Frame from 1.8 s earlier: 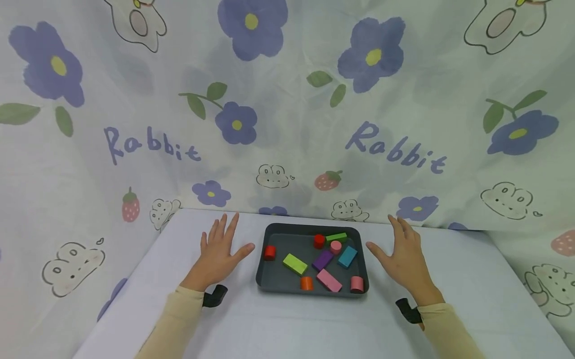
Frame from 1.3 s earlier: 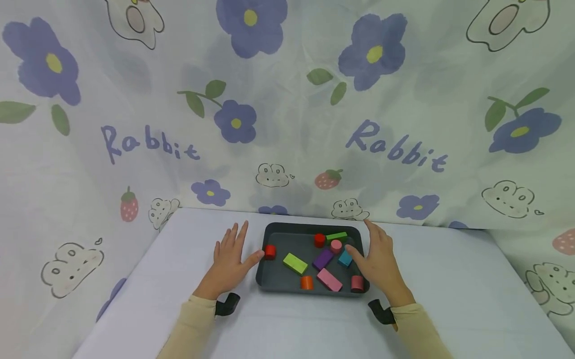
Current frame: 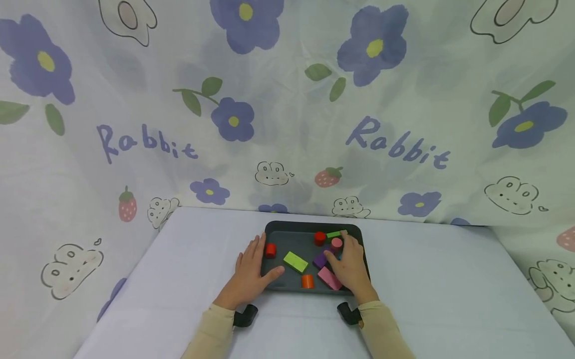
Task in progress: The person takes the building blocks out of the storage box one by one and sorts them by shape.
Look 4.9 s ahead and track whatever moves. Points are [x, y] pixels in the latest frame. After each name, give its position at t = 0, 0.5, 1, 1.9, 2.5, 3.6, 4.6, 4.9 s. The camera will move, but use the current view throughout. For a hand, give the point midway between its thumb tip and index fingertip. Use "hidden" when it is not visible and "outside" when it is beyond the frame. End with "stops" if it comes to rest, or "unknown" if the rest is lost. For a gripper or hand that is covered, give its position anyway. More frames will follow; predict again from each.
pink cylinder block: [337, 243] [337, 243] [336, 245] [338, 245] [341, 242] [365, 237] [381, 239] [380, 241]
right hand: [325, 243] [325, 245] [327, 246] [328, 245] [331, 244] [356, 235] [373, 237] [372, 240]

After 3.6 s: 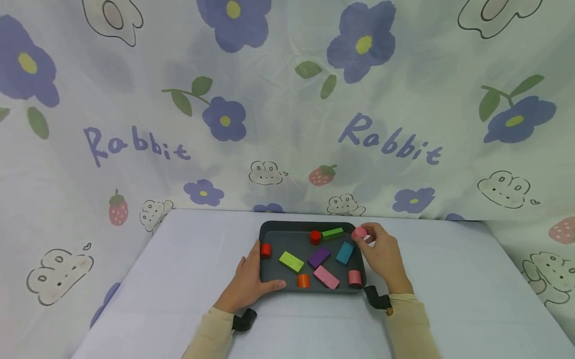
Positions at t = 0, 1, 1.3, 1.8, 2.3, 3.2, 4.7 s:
pink cylinder block: [359, 234] [375, 236] [375, 238] stops
right hand: [351, 233] [367, 235] [367, 238] [366, 241] [367, 242] [368, 236] [344, 261]

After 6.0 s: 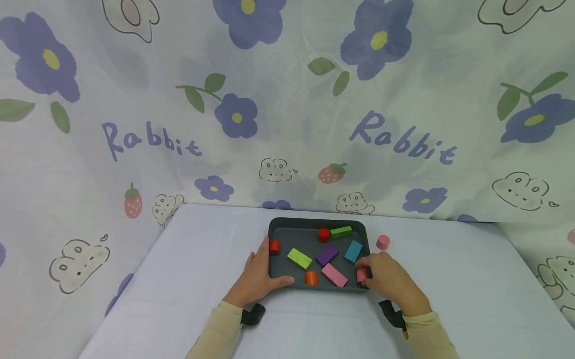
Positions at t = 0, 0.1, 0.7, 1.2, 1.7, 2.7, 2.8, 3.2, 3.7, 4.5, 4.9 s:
pink cylinder block: [362, 275] [362, 275] [356, 273] [356, 269] [363, 259] [382, 244] [384, 242] [391, 239] [396, 238] [397, 245] [397, 245]
right hand: [351, 279] [351, 279] [344, 275] [346, 268] [353, 258] [375, 240] [377, 239] [385, 236] [393, 235] [393, 243] [392, 243]

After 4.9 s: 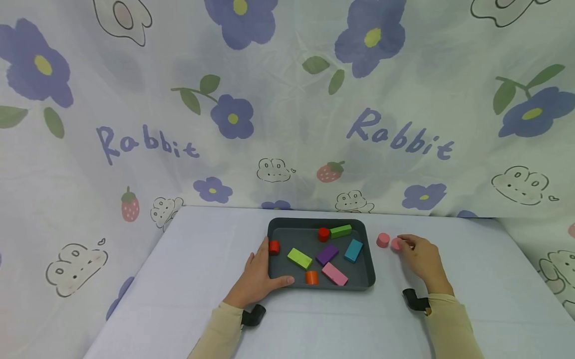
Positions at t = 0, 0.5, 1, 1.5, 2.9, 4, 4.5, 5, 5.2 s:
right hand: [392, 241] [394, 243] [393, 244] [393, 239] [350, 230] [322, 218] [314, 223] [314, 230] [314, 232]

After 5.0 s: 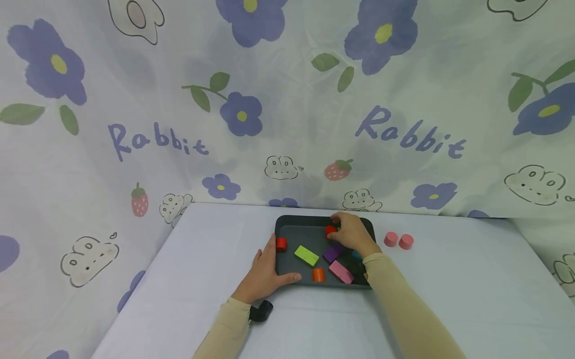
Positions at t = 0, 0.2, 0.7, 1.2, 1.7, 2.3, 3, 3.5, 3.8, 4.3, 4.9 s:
red cylinder block: [331, 231] [331, 231] [332, 231] [332, 231] [333, 229] [334, 227] [339, 226] [351, 227] [359, 229] [370, 232] [382, 233]
right hand: [321, 228] [321, 230] [321, 232] [320, 235] [322, 233] [323, 230] [328, 228] [340, 231] [347, 233] [360, 234] [371, 236]

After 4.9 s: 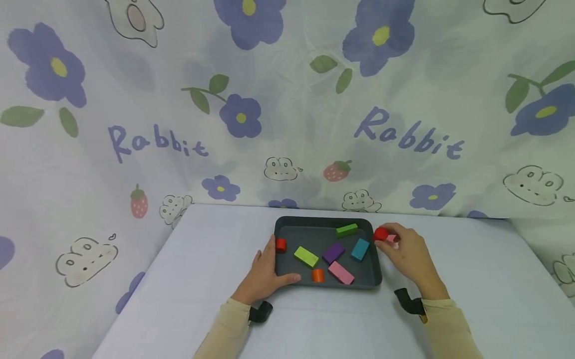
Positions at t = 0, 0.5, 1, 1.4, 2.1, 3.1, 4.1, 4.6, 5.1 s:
red cylinder block: [381, 233] [391, 235] [403, 233] [411, 233] [420, 234] [422, 240] [420, 243] stops
right hand: [370, 237] [381, 237] [395, 236] [403, 236] [412, 237] [414, 243] [414, 247] [416, 244] [412, 235]

